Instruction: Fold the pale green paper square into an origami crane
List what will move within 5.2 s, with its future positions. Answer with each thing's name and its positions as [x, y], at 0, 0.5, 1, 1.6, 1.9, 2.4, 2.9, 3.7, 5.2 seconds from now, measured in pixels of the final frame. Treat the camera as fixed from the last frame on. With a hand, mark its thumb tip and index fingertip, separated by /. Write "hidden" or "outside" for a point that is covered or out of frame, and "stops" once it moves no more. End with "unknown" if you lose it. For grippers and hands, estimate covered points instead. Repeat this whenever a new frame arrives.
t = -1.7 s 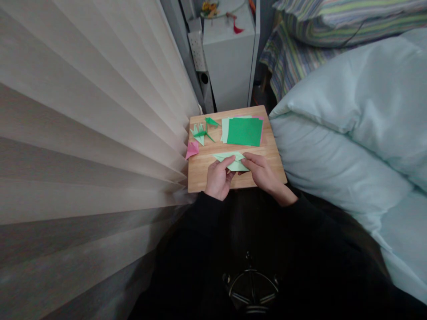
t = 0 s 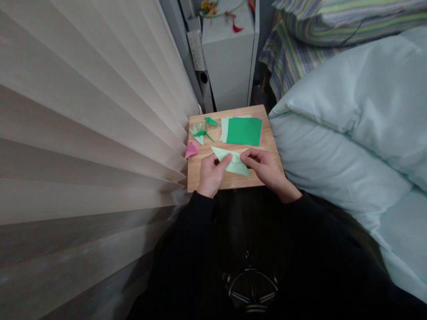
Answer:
pale green folded paper: [232, 162] [235, 165] [227, 161] [237, 158] [232, 147] [228, 153] [229, 151] stops
left hand: [235, 154]/[233, 157] [238, 157]/[237, 160] [233, 155]/[232, 157] [240, 162]/[230, 154] [223, 147]/[217, 149] [239, 155]/[232, 155] [237, 156]/[234, 152] stops
right hand: [238, 159]/[241, 163] [237, 161]/[241, 166] [243, 156]/[244, 162] [247, 151]/[252, 155] [246, 150]/[250, 153] [239, 155]/[243, 161] [240, 156]/[243, 162] [239, 158]/[241, 163] [241, 153]/[245, 158]

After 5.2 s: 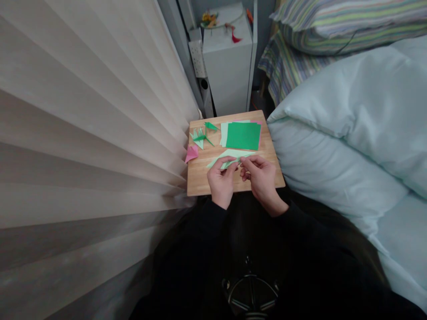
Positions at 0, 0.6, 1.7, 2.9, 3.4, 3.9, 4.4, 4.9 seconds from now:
pale green folded paper: [230, 156] [232, 158] [234, 158] [226, 163] [246, 166] [238, 163] [237, 163] [240, 164]
left hand: [237, 161]/[235, 160] [241, 162]/[238, 159] [240, 161]/[236, 160] [225, 161]/[219, 159] [247, 171]/[242, 173] [227, 159]/[222, 157] [232, 155]/[233, 161] [237, 159]/[238, 166]
right hand: [240, 158]/[244, 163] [242, 158]/[248, 165] [243, 156]/[249, 164] [238, 171]/[239, 172] [244, 167]/[247, 169] [243, 159]/[245, 164] [248, 164]/[249, 161] [239, 174]/[241, 172]

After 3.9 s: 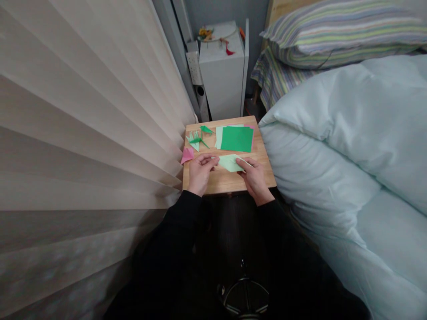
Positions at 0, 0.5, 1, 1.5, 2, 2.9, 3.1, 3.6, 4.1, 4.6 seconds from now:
pale green folded paper: [231, 163] [230, 162] [233, 164] [233, 168] [233, 163] [232, 165] [231, 165] [234, 171] stops
left hand: [221, 158]/[216, 157] [225, 155]/[226, 161] [230, 158]/[231, 165] [232, 161]/[232, 169] [234, 162]/[233, 162] [233, 163]/[231, 162] [232, 163]/[230, 162] [236, 167]/[234, 165] [236, 166]/[233, 165] [233, 163]/[229, 166]
right hand: [236, 159]/[238, 163] [241, 163]/[241, 161] [232, 173]/[234, 171] [234, 176]/[233, 173] [236, 168]/[237, 172] [234, 170]/[237, 173] [235, 168]/[240, 170] [235, 169]/[243, 179] [232, 172]/[240, 178] [231, 173]/[239, 178]

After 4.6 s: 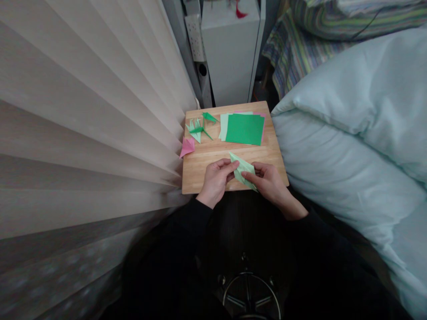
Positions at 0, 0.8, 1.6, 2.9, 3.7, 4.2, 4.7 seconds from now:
pale green folded paper: [244, 171] [241, 181] [239, 185] [242, 181] [244, 183] stops
left hand: [242, 162]/[237, 164] [245, 167]/[243, 165] [251, 170]/[250, 174] [254, 171]/[251, 180] [254, 172]/[252, 182] [254, 173]/[253, 180] [254, 174]/[255, 179]
right hand: [239, 173]/[248, 178] [242, 167]/[247, 169] [244, 169]/[250, 170] [244, 166]/[250, 170] [246, 166]/[250, 169] [245, 165]/[250, 171] [252, 158]/[252, 170]

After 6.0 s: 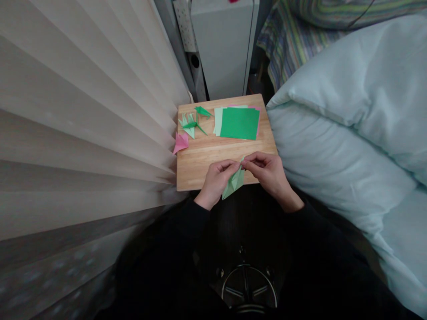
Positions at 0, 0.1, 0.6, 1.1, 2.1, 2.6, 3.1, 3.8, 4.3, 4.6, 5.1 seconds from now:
left hand: [244, 165]/[245, 168] [243, 164]/[245, 169] [243, 167]/[244, 173] [245, 168]/[245, 170] [239, 163]/[234, 163] [241, 163]/[238, 164] [240, 166]/[240, 168] [243, 168]/[242, 171] [243, 164]/[242, 166] [245, 166]/[244, 165] [246, 168]/[236, 161]
right hand: [241, 162]/[243, 165] [242, 162]/[243, 165] [240, 166]/[242, 168] [242, 164]/[244, 167] [236, 165]/[238, 168] [236, 169]/[238, 173] [238, 164]/[241, 166] [240, 163]/[244, 167] [245, 159]/[248, 163] [246, 157]/[249, 162] [241, 162]/[248, 166]

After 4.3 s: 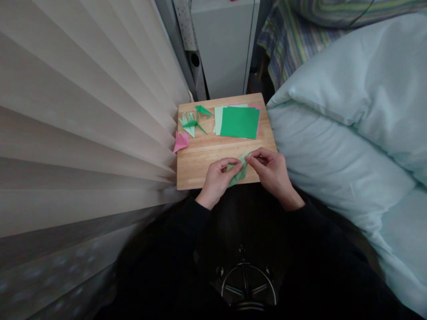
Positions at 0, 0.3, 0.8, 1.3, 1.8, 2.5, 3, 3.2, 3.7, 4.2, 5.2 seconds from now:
pale green folded paper: [239, 172] [240, 174] [238, 172] [239, 170] [238, 176] [232, 162] [238, 172] [238, 172] [243, 160] [233, 167] [237, 161]
left hand: [243, 163]/[242, 165] [245, 165]/[244, 163] [246, 167]/[236, 160] [244, 172]/[238, 168] [240, 176]/[235, 172] [241, 163]/[237, 162] [248, 175]/[242, 170] [248, 176]/[242, 170] [224, 154]/[240, 163] [229, 160]/[215, 147] [239, 162]/[240, 163]
right hand: [245, 158]/[248, 162] [246, 156]/[249, 161] [241, 161]/[248, 165] [244, 164]/[247, 154] [243, 173]/[246, 178] [237, 164]/[242, 171] [242, 162]/[248, 173] [241, 159]/[247, 173] [245, 160]/[247, 160] [230, 177]/[233, 167] [235, 169]/[238, 171]

